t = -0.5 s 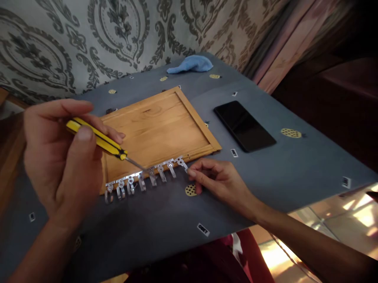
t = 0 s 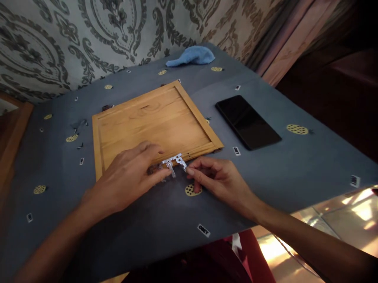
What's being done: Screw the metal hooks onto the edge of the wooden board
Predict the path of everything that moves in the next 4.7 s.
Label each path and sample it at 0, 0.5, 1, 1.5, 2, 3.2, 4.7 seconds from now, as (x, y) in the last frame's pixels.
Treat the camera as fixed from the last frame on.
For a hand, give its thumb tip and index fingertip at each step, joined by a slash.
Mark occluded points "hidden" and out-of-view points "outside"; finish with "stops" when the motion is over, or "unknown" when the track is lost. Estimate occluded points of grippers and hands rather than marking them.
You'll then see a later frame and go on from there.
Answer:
left hand: (167, 168)/(162, 157) (182, 174)/(173, 161) (182, 173)/(174, 162) (184, 174)/(175, 161) (183, 175)/(176, 161) (170, 175)/(163, 159) (184, 173)/(177, 161)
right hand: (185, 170)/(189, 177) (185, 170)/(187, 178) (185, 171)/(187, 180) (199, 170)/(187, 166) (200, 168)/(184, 167) stops

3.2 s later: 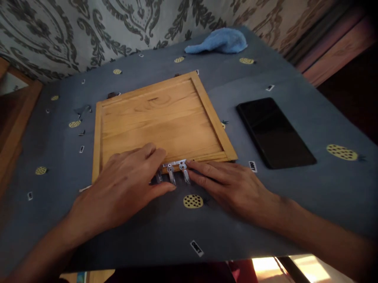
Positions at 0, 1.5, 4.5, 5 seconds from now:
left hand: (168, 181)/(163, 163) (185, 182)/(179, 166) (83, 136)/(81, 131) (86, 138)/(83, 132)

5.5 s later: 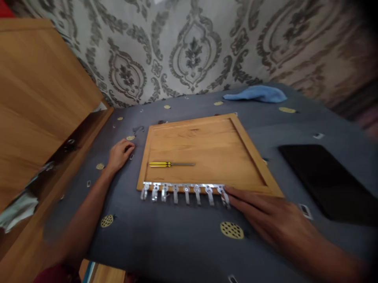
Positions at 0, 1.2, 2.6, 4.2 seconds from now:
yellow and black screwdriver: (167, 164) hidden hidden (221, 162)
left hand: (136, 147)/(134, 144) (226, 182)/(218, 185) (213, 165)/(207, 165) (273, 175)/(265, 167)

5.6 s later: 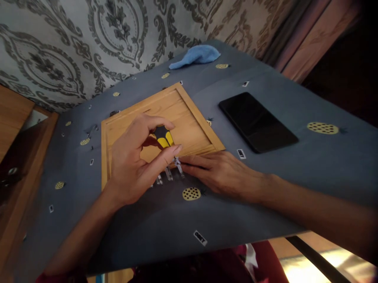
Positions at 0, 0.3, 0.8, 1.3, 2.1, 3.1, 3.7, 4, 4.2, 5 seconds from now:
yellow and black screwdriver: (167, 141) (165, 135) (167, 141) hidden hidden (154, 133) (148, 131) (155, 134) (158, 136) (159, 135)
left hand: (179, 149)/(179, 129) (170, 147)/(178, 117) (173, 145)/(179, 121) (169, 146)/(180, 119) (167, 141)/(180, 118) (166, 138)/(173, 113) (156, 138)/(160, 108) (162, 143)/(168, 115) (164, 142)/(175, 117) (165, 140)/(167, 115)

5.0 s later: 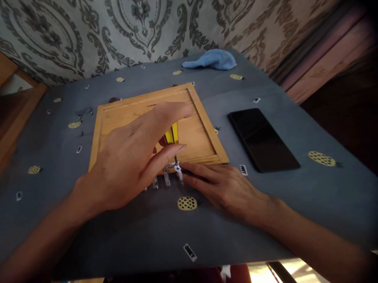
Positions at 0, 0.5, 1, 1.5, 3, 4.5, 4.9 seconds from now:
yellow and black screwdriver: (172, 136) (177, 139) (172, 136) (172, 136) (167, 129) (174, 138) (178, 139)
left hand: (178, 143)/(188, 114) (176, 149)/(196, 111) (175, 144)/(189, 113) (174, 143)/(198, 119) (169, 137)/(195, 97) (182, 144)/(187, 119) (180, 146)/(201, 121)

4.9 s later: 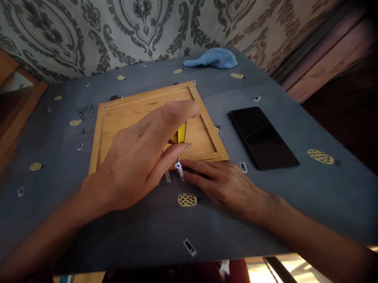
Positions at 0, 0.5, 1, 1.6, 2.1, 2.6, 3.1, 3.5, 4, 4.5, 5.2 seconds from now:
yellow and black screwdriver: (180, 134) (178, 132) (177, 132) (173, 128) (174, 131) (179, 140) (180, 139) (177, 138) (177, 141) (178, 134) (180, 135)
left hand: (182, 141)/(203, 116) (180, 141)/(198, 110) (180, 141)/(195, 112) (172, 137)/(202, 105) (177, 140)/(189, 111) (190, 149)/(200, 118) (177, 141)/(211, 117) (181, 140)/(203, 120) (191, 145)/(204, 118) (181, 141)/(197, 111) (185, 141)/(200, 113)

